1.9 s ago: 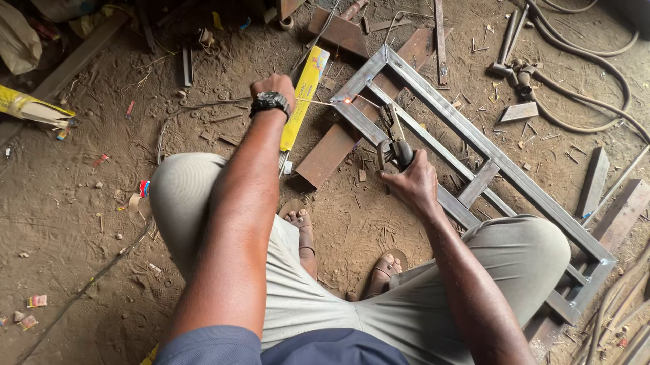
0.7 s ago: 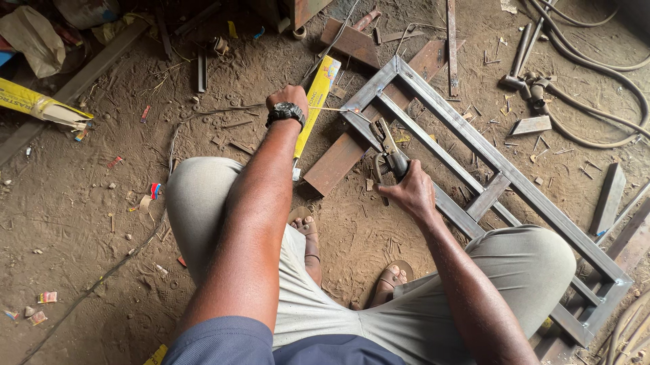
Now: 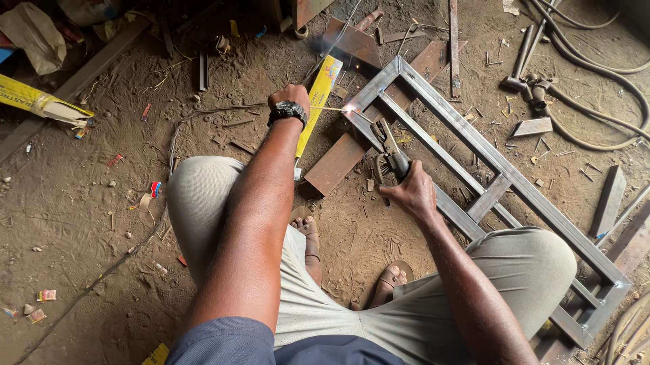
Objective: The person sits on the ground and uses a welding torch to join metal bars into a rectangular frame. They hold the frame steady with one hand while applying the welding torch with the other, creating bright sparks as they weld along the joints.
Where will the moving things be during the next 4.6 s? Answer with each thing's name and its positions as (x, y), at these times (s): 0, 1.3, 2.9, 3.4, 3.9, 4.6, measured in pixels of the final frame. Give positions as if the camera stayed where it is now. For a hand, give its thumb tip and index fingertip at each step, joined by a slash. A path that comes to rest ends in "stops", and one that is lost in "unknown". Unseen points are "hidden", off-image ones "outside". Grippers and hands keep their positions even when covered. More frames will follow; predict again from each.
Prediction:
thin welding rod: (325, 108) (325, 86) (255, 5) (302, 22) (306, 27) (309, 29)
left hand: (304, 97)/(300, 102) (301, 84)/(300, 90) outside/(232, 1) (261, 27)/(256, 25) (266, 31)/(261, 29) (267, 30)/(259, 28)

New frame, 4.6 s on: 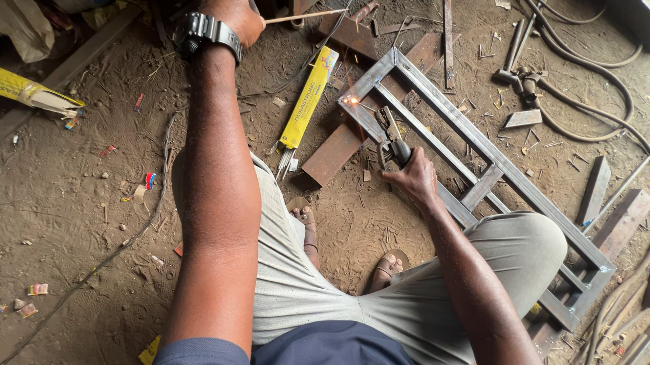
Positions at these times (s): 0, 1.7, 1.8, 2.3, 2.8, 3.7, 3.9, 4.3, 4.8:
welding electrode holder: (395, 142) (477, 132) (533, 164) outside (577, 225) (532, 209) (530, 210) (525, 212) (524, 210)
thin welding rod: (303, 16) (388, 4) (426, 41) (477, 91) (497, 115) (455, 137) (453, 136) (450, 133) (447, 133)
left hand: (260, 17)/(253, 14) outside (389, 26)/(389, 23) (439, 78)/(445, 76) (527, 55)/(510, 55) (463, 109)/(456, 114) (466, 107)/(459, 112) (462, 107)/(452, 106) (456, 112)/(449, 110)
right hand: (383, 175)/(406, 157) (455, 174)/(492, 157) (495, 192)/(541, 179) (646, 333)/outside (544, 239)/(576, 240) (503, 229)/(549, 223) (503, 228)/(549, 222) (499, 227)/(544, 223) (496, 226)/(540, 221)

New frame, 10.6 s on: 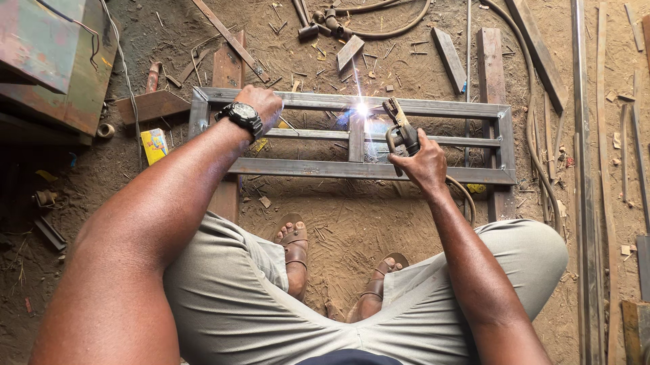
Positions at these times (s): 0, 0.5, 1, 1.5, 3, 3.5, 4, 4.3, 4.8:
welding electrode holder: (403, 128) (403, 129) (411, 155) (400, 155) stops
left hand: (273, 110)/(269, 113) (270, 118)/(275, 110) (275, 115)/(282, 108) (274, 114)/(276, 111) (275, 117)/(275, 115) stops
right hand: (389, 157)/(419, 131) (390, 157)/(416, 134) (403, 191)/(432, 151) (395, 190)/(422, 153) stops

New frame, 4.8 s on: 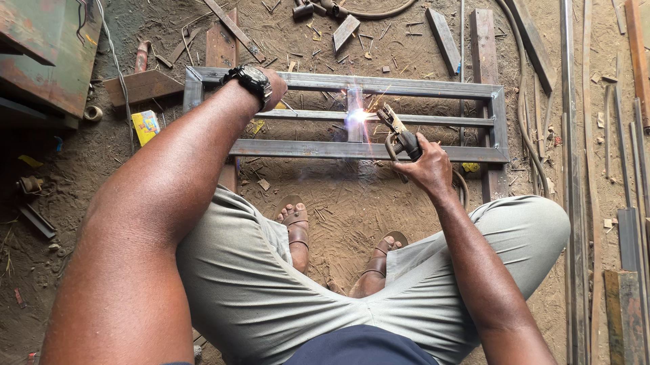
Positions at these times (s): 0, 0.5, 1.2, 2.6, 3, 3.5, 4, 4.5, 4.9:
welding electrode holder: (401, 134) (401, 134) (391, 131) (383, 134) stops
right hand: (395, 166)/(419, 133) (392, 166)/(420, 134) (385, 165)/(412, 129) (380, 169)/(402, 131) stops

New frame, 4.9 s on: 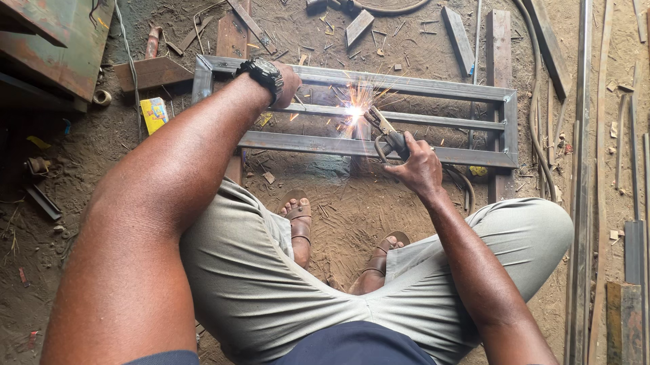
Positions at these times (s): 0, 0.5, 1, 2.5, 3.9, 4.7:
welding electrode holder: (389, 134) (393, 129) (400, 158) (398, 155) (395, 156) (378, 169)
left hand: (282, 96)/(286, 92) (290, 106)/(295, 92) (296, 93)/(289, 90) (289, 96)/(289, 92) stops
right hand: (385, 170)/(408, 133) (386, 167)/(413, 127) (395, 192)/(421, 156) (389, 187)/(417, 157) (389, 188)/(416, 156) (390, 199)/(397, 164)

